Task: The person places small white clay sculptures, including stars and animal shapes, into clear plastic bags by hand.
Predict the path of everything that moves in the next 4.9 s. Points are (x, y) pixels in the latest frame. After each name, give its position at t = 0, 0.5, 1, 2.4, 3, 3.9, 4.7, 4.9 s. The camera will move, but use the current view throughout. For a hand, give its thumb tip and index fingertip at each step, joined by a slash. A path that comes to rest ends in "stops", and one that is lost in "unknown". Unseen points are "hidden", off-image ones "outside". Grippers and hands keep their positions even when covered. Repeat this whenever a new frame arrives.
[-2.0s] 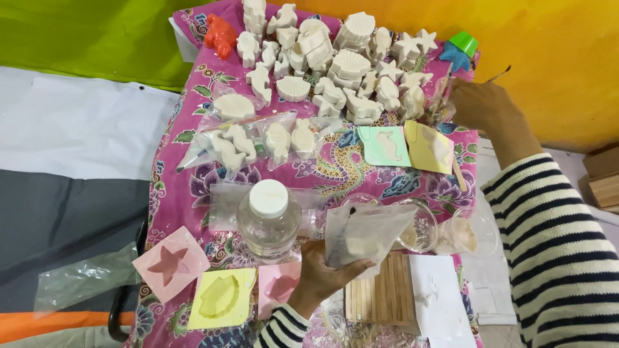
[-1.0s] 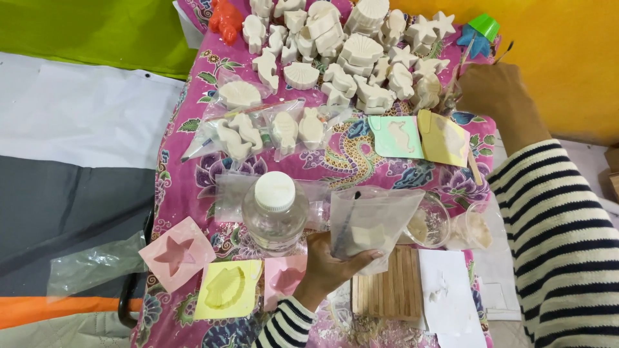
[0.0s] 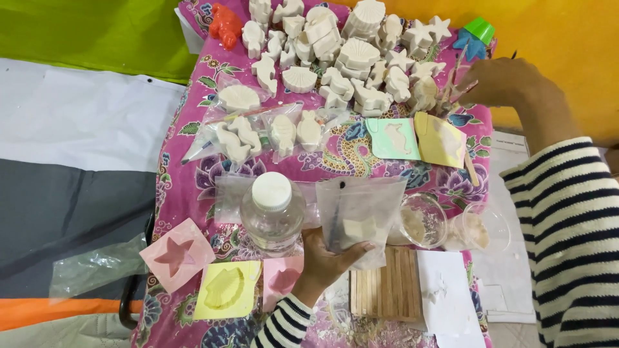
clear plastic bag with clay stars and a paintbrush: (358, 220) (363, 222) (355, 234) (366, 291) (358, 295) (352, 292) (352, 286) (354, 287)
left hand: (367, 246)/(361, 235) (371, 248)/(363, 231) (362, 262)/(354, 249) (370, 302)/(351, 289) (353, 278)/(360, 267) (347, 268)/(344, 261) (338, 266)/(347, 263) (336, 265)/(347, 266)
right hand: (465, 106)/(465, 91) (518, 71)/(509, 62) (482, 150)/(481, 145) (399, 286)/(381, 279) (372, 273)/(360, 265) (358, 271)/(348, 264) (369, 267)/(356, 266) (369, 265)/(359, 263)

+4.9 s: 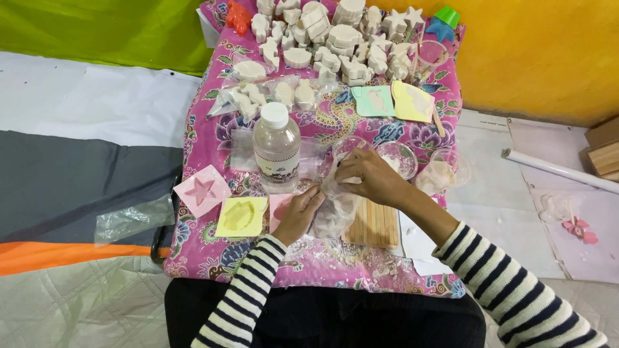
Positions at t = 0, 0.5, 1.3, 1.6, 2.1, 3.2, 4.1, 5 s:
left hand: (320, 195)/(330, 198) (320, 193)/(329, 192) (321, 191)/(320, 193) (319, 190)/(317, 192) (323, 190)/(323, 193) (344, 196)/(339, 191) (349, 198)/(344, 200) (344, 196)/(341, 195)
right hand: (344, 188)/(336, 186) (342, 188)/(338, 185) (339, 192)/(335, 192) (337, 189)/(337, 190) (350, 192)/(360, 190) (362, 199)/(363, 192) (337, 215)/(343, 192) (345, 213)/(341, 207)

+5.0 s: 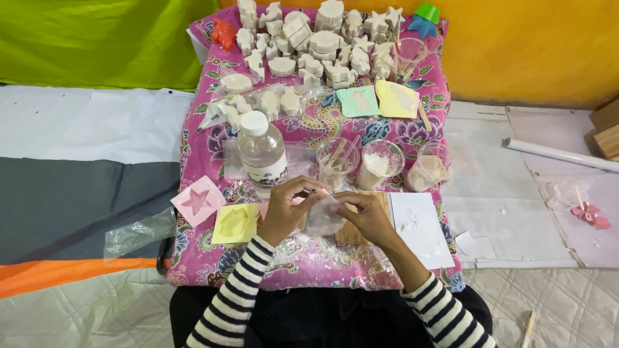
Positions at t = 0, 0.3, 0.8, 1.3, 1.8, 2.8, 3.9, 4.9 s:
left hand: (325, 193)/(324, 193) (325, 189)/(324, 188) (324, 190)/(319, 192) (322, 188)/(316, 192) (323, 188)/(326, 176) (321, 187)/(325, 173) (336, 192)/(337, 184) (319, 184)/(312, 196)
right hand: (332, 211)/(328, 205) (333, 204)/(329, 200) (334, 198)/(337, 193) (326, 212)/(326, 192) (329, 205)/(328, 193) (346, 195)/(354, 188) (340, 216)/(338, 212) (322, 217)/(326, 198)

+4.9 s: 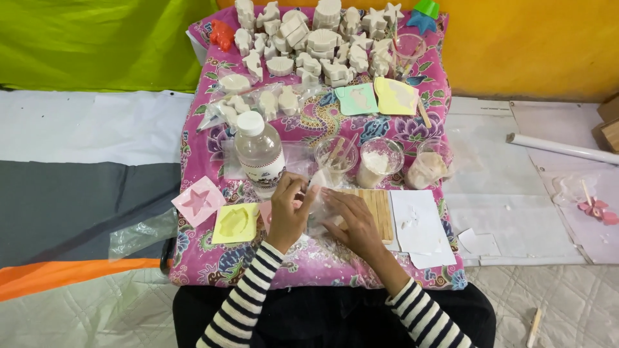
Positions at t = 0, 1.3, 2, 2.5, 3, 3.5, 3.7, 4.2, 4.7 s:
clear plastic bag with clay stars and a paintbrush: (320, 205) (322, 210) (330, 206) (341, 193) (378, 168) (384, 161) (386, 161) (383, 160) (291, 56)
small green paint pot: hidden hidden (316, 220) (326, 203) (360, 175) (364, 166) (368, 167) (366, 166) (271, 71)
clear water bottle with white cap: (258, 153) (258, 153) (258, 153) (258, 153) (259, 145) (303, 141) (298, 141) (305, 144) (306, 156)
left hand: (316, 184)/(309, 196) (316, 206)/(309, 210) (317, 193)/(316, 196) (282, 173)/(290, 178) (284, 164)/(244, 137) (319, 166)/(287, 129) (318, 166)/(286, 129) (321, 168)/(285, 132) (292, 72)/(269, 33)
right hand: (320, 217)/(324, 197) (324, 227)/(321, 209) (333, 218)/(334, 201) (353, 199)/(350, 182) (392, 175)/(390, 158) (397, 168)/(396, 152) (400, 168)/(398, 153) (397, 165)/(396, 151) (311, 71)/(306, 54)

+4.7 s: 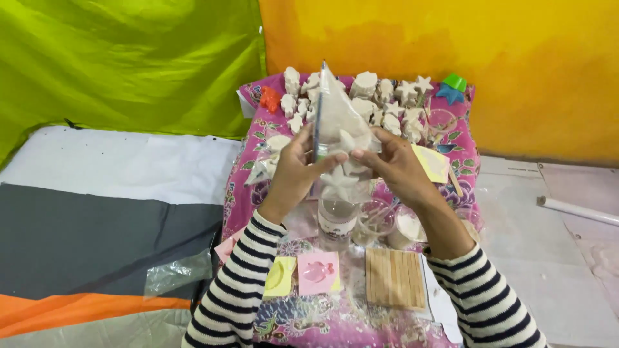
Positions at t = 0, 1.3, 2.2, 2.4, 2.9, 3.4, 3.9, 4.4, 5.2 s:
clear plastic bag with clay stars and a paintbrush: (342, 140) (252, 140) (255, 138) (253, 136) (251, 140) (249, 147) stops
white clay seahorse figure: (296, 124) (286, 119) (323, 71) (320, 76) stops
white clay scallop shell: (316, 127) (316, 127) (316, 127) (316, 127) (316, 127) (311, 126) (307, 116) (373, 90) (381, 98)
left hand: (345, 159)/(323, 119) (253, 136)/(246, 135) (251, 139)/(249, 136) (250, 137)/(248, 133) (248, 140)/(244, 136) (245, 145)/(239, 141) stops
right hand: (359, 154)/(355, 137) (282, 129)/(293, 117) (329, 75)/(330, 67) (326, 78)/(327, 72) (314, 66)/(314, 61) (313, 125)/(306, 113) (309, 120)/(300, 101) (376, 99)/(375, 79) (365, 100)/(366, 91)

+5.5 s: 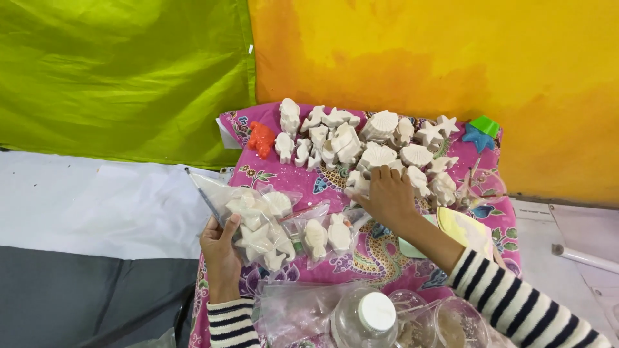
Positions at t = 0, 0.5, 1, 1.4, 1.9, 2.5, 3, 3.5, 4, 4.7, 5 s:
clear plastic bag with clay stars and a paintbrush: (241, 217) (242, 219) (241, 217) (240, 217) (238, 216) (238, 220) (238, 221) (240, 222) (236, 220) (218, 221) (214, 224)
stack of small white clay figures: (357, 184) (355, 184) (352, 182) (416, 123) (491, 155) (467, 149) (471, 155) stops
left hand: (237, 217)/(228, 206) (239, 217)/(228, 205) (238, 218)/(229, 206) (238, 219)/(229, 208) (235, 220)/(233, 213) (233, 224)/(231, 217) (233, 224)/(230, 218) (233, 225)/(231, 218) (227, 223)/(227, 215) (209, 223)/(207, 211) (205, 223)/(204, 212)
right hand: (356, 196)/(377, 176) (353, 193)/(366, 182) (347, 193)/(359, 180) (413, 130)/(429, 122) (486, 158)/(505, 152) (460, 157)/(475, 148) (471, 161)/(477, 154) (483, 182)/(473, 172) (560, 102)/(557, 100) (341, 241)/(342, 213) (369, 214)/(374, 228)

